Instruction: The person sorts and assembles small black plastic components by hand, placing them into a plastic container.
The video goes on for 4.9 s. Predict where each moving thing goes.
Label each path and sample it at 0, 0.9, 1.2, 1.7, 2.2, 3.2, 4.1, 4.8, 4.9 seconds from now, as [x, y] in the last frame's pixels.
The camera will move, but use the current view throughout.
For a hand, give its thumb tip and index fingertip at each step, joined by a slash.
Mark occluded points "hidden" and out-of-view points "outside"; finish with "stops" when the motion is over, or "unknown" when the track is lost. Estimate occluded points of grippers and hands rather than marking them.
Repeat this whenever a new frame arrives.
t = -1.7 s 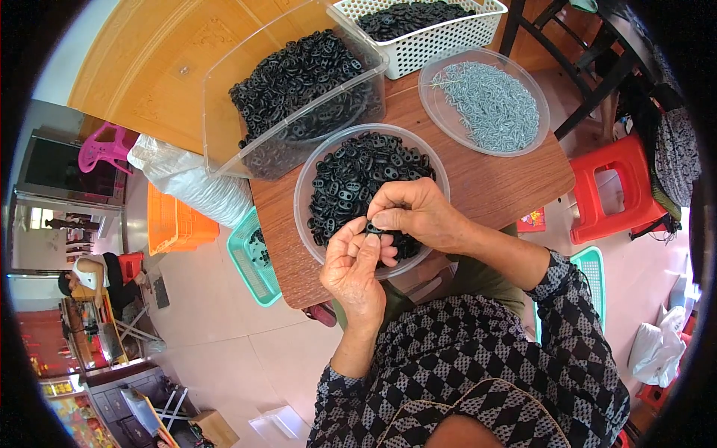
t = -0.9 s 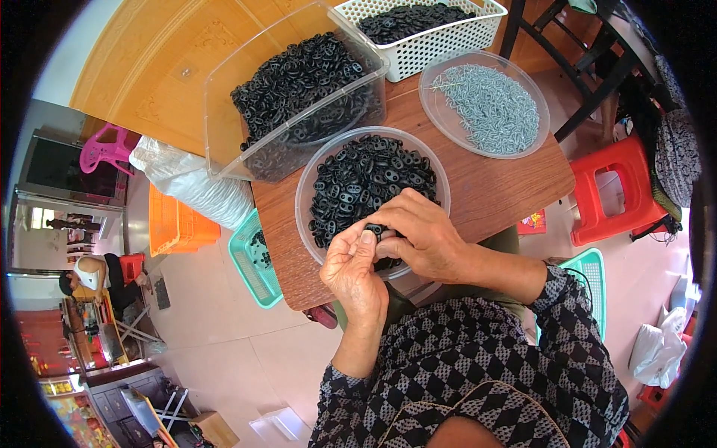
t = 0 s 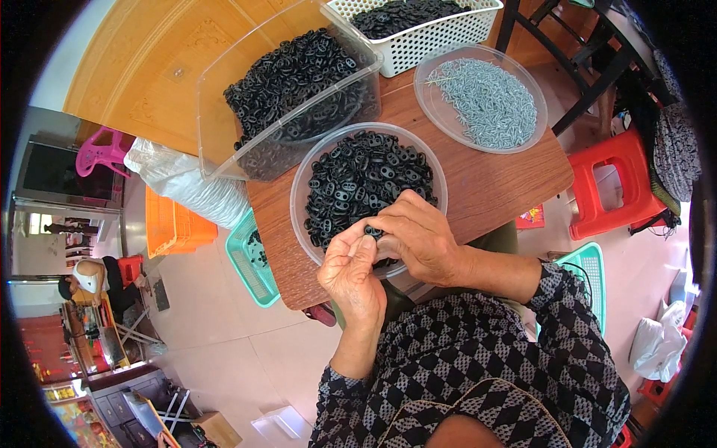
left hand: [366, 238]/[360, 224] [370, 240]/[358, 221] [363, 238]/[355, 222] [370, 248]/[362, 231] [366, 242]/[359, 230] [371, 256]/[363, 239] [373, 237]/[361, 218] [371, 240]/[348, 219] [371, 243]/[345, 219]
right hand: [380, 248]/[376, 225] [381, 239]/[376, 217] [379, 244]/[373, 219] [382, 248]/[378, 222] [379, 242]/[375, 223] [430, 53]/[426, 44] [394, 237]/[390, 233] [381, 236]/[382, 242] [380, 237]/[381, 243]

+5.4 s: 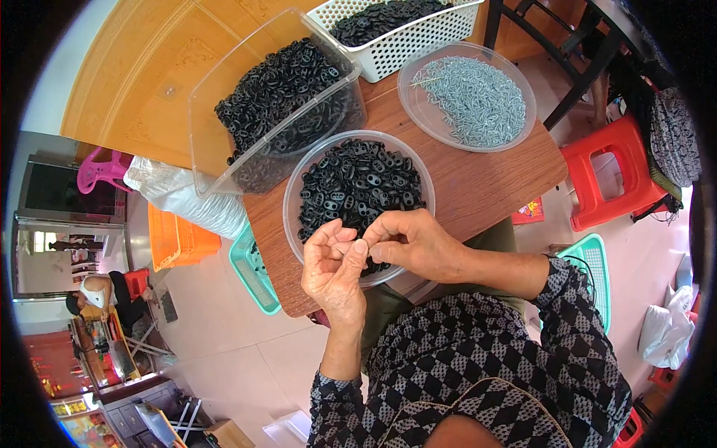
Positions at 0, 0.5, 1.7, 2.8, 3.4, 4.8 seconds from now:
left hand: [359, 243]/[335, 224] [358, 245]/[347, 226] [370, 247]/[369, 237] [369, 248]/[368, 241] [370, 249]/[370, 241] [353, 214]/[356, 216]
right hand: [370, 253]/[368, 252] [382, 264]/[384, 262] [453, 127]/[450, 121] [427, 112]/[429, 112] [423, 116]/[421, 109] [370, 221]/[363, 213]

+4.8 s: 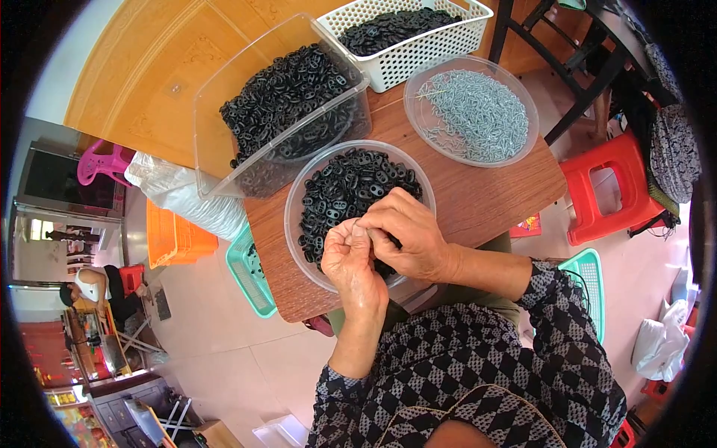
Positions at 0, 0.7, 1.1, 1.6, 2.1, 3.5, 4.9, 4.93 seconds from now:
black plastic cord lock insert: hidden hidden [362, 244] [360, 247] [361, 250] [327, 257] [338, 253] [338, 252]
left hand: [354, 223]/[358, 225] [353, 239]/[353, 239] [355, 246]/[358, 245] [356, 249]/[357, 247] [360, 253]/[360, 251] [325, 259]/[323, 249] [331, 254]/[334, 247] [331, 254]/[334, 247]
right hand: [371, 230]/[364, 223] [376, 251]/[377, 250] [379, 239]/[379, 246] [374, 242]/[375, 249] [374, 248]/[376, 251] [365, 234]/[364, 226] [360, 242]/[352, 237] [360, 242]/[352, 237]

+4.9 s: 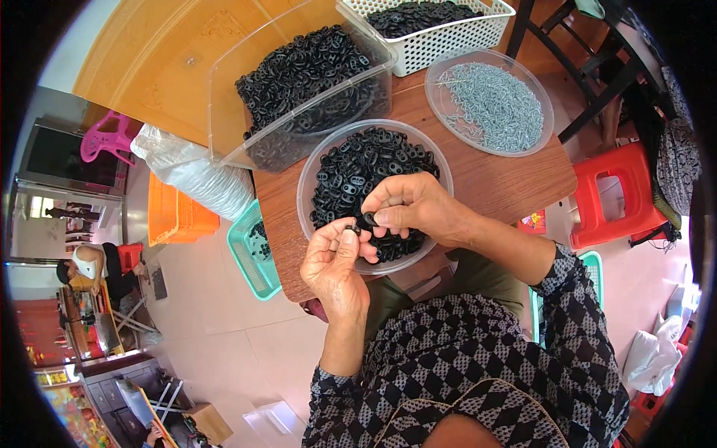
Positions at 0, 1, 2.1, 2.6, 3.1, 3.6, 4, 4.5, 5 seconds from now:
black plastic cord lock insert: [353, 228] [363, 233] [368, 233] [368, 232] hidden hidden hidden hidden hidden
left hand: [346, 229]/[349, 223] [359, 235]/[357, 226] [363, 237]/[355, 225] [365, 237]/[354, 224] [369, 233]/[354, 215] [364, 234]/[358, 212] [371, 239]/[362, 218] [367, 241]/[359, 222] [369, 235]/[363, 217]
right hand: [377, 219]/[368, 214] [381, 218]/[372, 213] [380, 220]/[373, 212] [379, 221]/[372, 215] [381, 221]/[375, 219] [382, 239]/[373, 218] stops

